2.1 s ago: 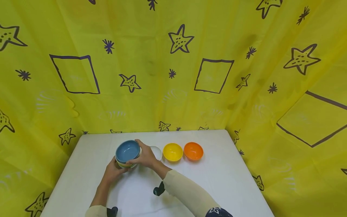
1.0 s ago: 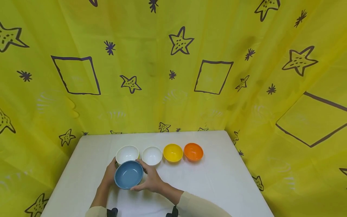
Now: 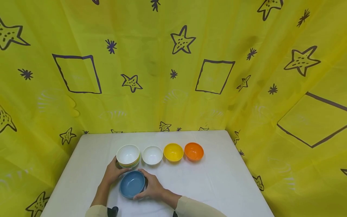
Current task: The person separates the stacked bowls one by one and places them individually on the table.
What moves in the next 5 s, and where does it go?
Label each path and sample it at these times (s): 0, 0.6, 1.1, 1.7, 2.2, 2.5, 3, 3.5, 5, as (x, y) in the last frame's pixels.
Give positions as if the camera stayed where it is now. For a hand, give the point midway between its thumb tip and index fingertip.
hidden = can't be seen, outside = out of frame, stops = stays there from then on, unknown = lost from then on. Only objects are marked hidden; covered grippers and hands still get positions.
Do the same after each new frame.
white bowl: (128, 154) (128, 154) (128, 154) (128, 154) (128, 154) (127, 154) (127, 154) (127, 154) (141, 151)
right hand: (137, 184) (133, 184) (132, 183) (138, 158) (135, 149) (132, 153) (133, 154) (131, 156) (143, 153)

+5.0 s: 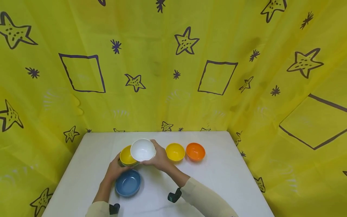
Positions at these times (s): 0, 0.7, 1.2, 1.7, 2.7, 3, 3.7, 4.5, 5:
white bowl: (143, 150) (151, 168) (154, 173) (155, 178) stops
right hand: (145, 152) (154, 169) (156, 175) (158, 179) (160, 168) (156, 152) (141, 143) (135, 153) (136, 154)

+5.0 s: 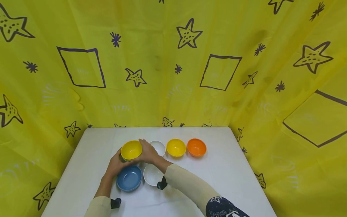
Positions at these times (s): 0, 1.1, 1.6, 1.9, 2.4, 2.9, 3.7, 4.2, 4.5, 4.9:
yellow bowl: (131, 150) (131, 149) (132, 147) (136, 147) (150, 148) (170, 157) (179, 169) stops
right hand: (137, 150) (135, 151) (135, 150) (140, 149) (154, 149) (174, 159) (181, 171) (183, 171) (185, 170) (181, 163)

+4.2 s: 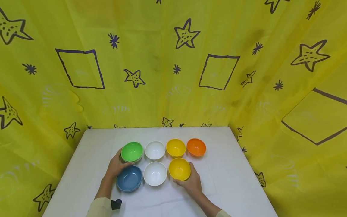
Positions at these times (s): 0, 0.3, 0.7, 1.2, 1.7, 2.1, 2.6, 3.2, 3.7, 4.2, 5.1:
right hand: (183, 171) (184, 170) (181, 162) (173, 147) (159, 138) (148, 138) (138, 145) (138, 149) (136, 152) (137, 153) (138, 151)

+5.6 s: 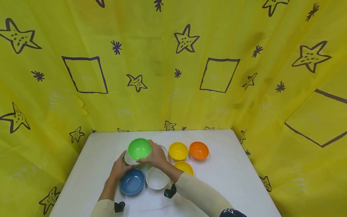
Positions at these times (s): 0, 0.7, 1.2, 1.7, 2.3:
green bowl: (139, 149) (164, 147) (185, 151) (203, 160) (206, 169)
right hand: (143, 152) (170, 150) (189, 155) (206, 163) (209, 172)

